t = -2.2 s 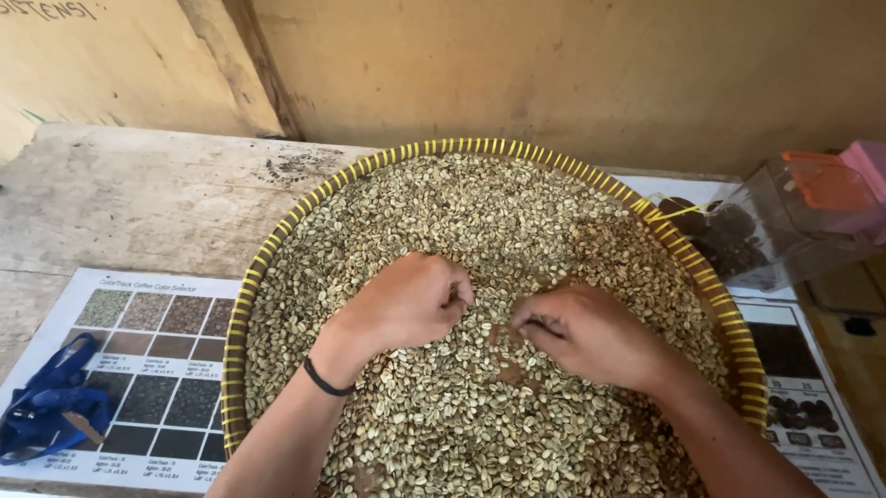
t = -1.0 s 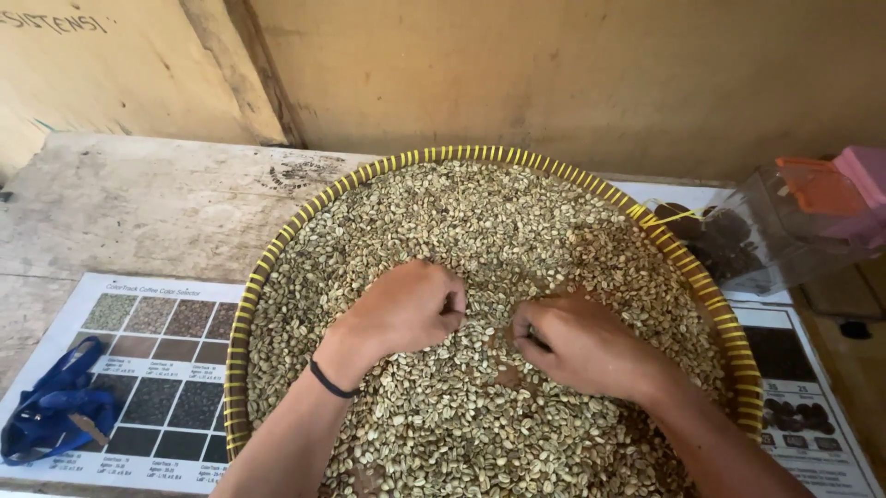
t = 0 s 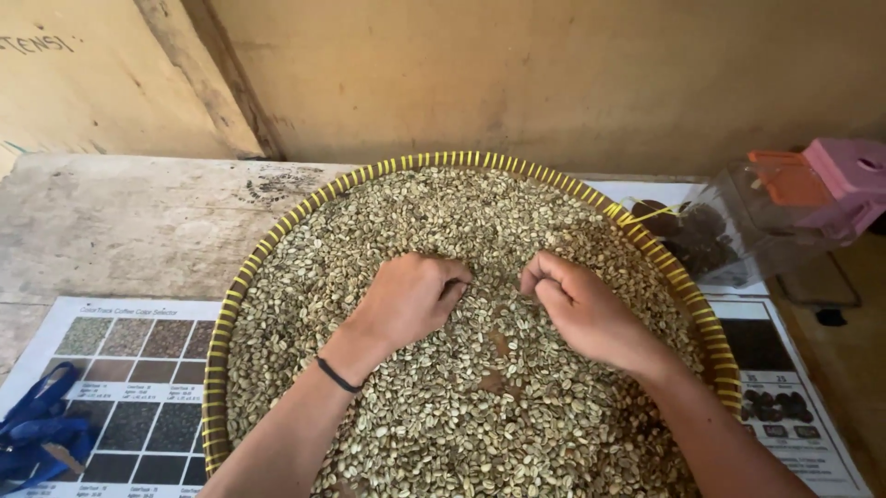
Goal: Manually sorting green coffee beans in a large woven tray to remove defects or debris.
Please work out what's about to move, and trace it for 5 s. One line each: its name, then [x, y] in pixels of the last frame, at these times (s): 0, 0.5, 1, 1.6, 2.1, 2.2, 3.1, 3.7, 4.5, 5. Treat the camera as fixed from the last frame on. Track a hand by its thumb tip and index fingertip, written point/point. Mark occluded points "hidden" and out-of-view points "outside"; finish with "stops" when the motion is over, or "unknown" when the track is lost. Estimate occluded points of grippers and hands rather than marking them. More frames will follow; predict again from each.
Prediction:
left hand: [461, 295]/[468, 294] [460, 301]/[460, 299] [447, 258]/[461, 271] [446, 274]/[445, 307] [438, 282]/[435, 310] [436, 285]/[435, 310] [419, 328]/[422, 335] [412, 277]/[415, 295] [418, 327]/[425, 329] [422, 337]/[416, 344]
right hand: [552, 298]/[530, 307] [532, 284]/[515, 306] [513, 322]/[505, 327] [463, 357]/[455, 351] [464, 365]/[461, 357] [465, 367]/[462, 362] [482, 352]/[475, 351] [473, 357]/[463, 359] [494, 326]/[474, 341] [444, 364]/[436, 368]

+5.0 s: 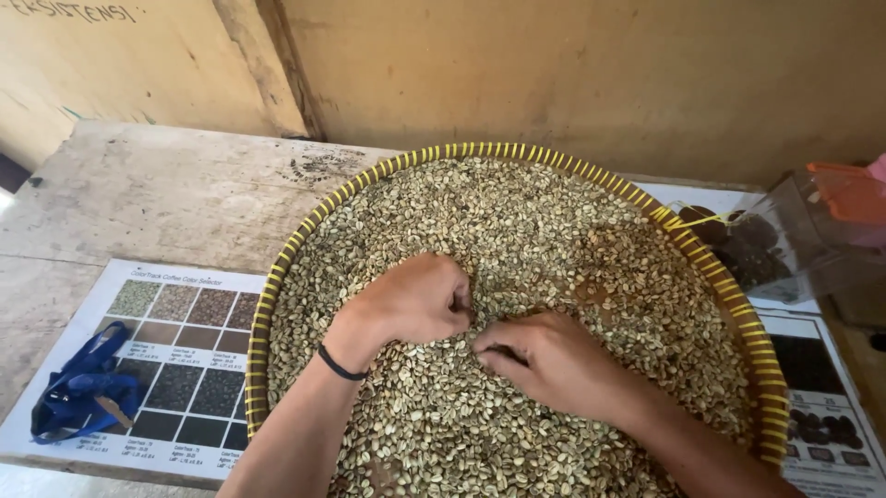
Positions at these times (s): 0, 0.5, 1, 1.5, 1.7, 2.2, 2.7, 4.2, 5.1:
left hand: [461, 327]/[456, 333] [463, 263]/[464, 276] [470, 271]/[472, 292] [484, 324]/[483, 330] [480, 325]/[477, 328] [455, 239]/[466, 264] [464, 254]/[477, 269] [468, 238]/[473, 256] [487, 339]/[482, 331]
right hand: [483, 355]/[474, 359] [533, 318]/[516, 310] [510, 336]/[496, 333] [529, 329]/[515, 322] [536, 321]/[520, 310] [526, 322]/[509, 307] [514, 326]/[496, 319] [526, 310]/[507, 285] [530, 311]/[520, 307]

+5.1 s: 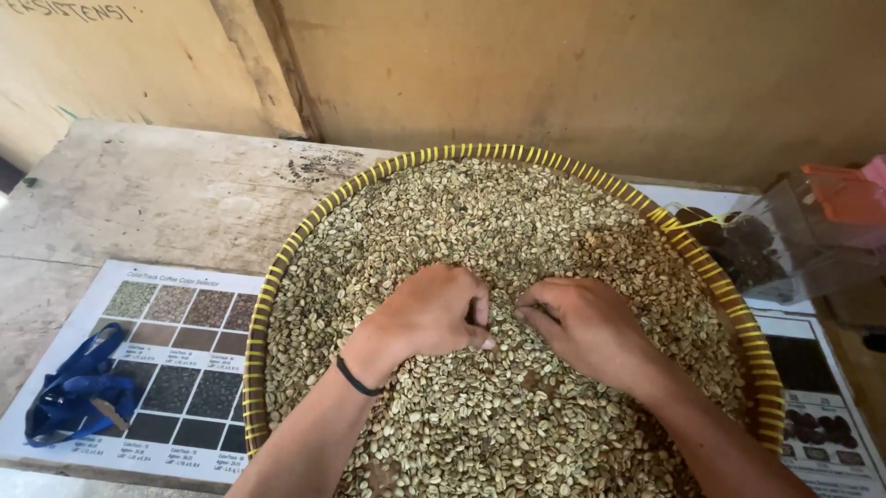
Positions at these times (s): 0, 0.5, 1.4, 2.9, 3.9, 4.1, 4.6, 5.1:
left hand: [488, 340]/[482, 333] [464, 323]/[467, 325] [486, 321]/[495, 312] [504, 325]/[511, 317] [487, 243]/[493, 256] [478, 245]/[494, 254] [429, 321]/[454, 329] [447, 330]/[466, 333]
right hand: [531, 313]/[520, 308] [484, 356]/[477, 367] [523, 322]/[512, 312] [545, 308]/[538, 309] [541, 327]/[527, 327] [546, 313]/[528, 306] [492, 339]/[473, 336] [503, 333]/[490, 336]

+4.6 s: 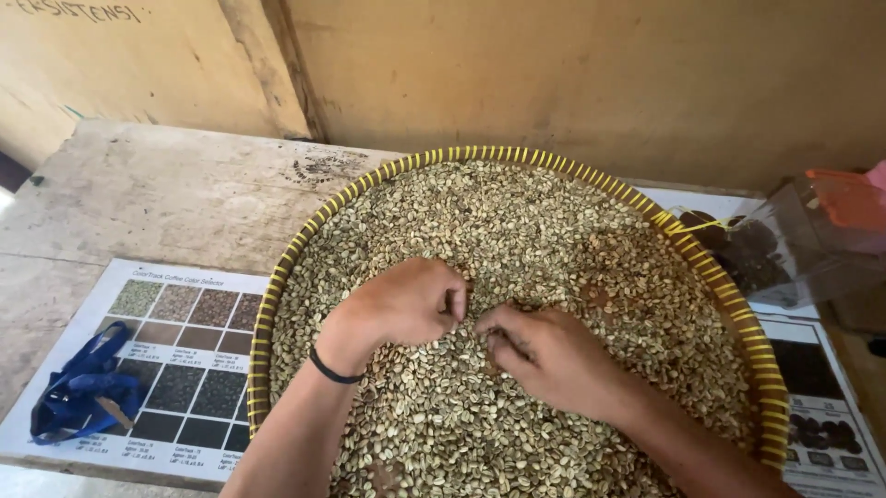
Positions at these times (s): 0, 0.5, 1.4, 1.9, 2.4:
handful of dark defective coffee beans: hidden hidden hidden [517, 321] [514, 302]
left hand: [433, 322]/[458, 331] [451, 331]/[470, 335] [457, 334]/[468, 338] [522, 251]/[554, 299] [487, 252]/[540, 275]
right hand: [496, 340]/[477, 337] [507, 335]/[494, 338] [487, 350]/[477, 354] [530, 288]/[523, 306] [572, 260]/[542, 245]

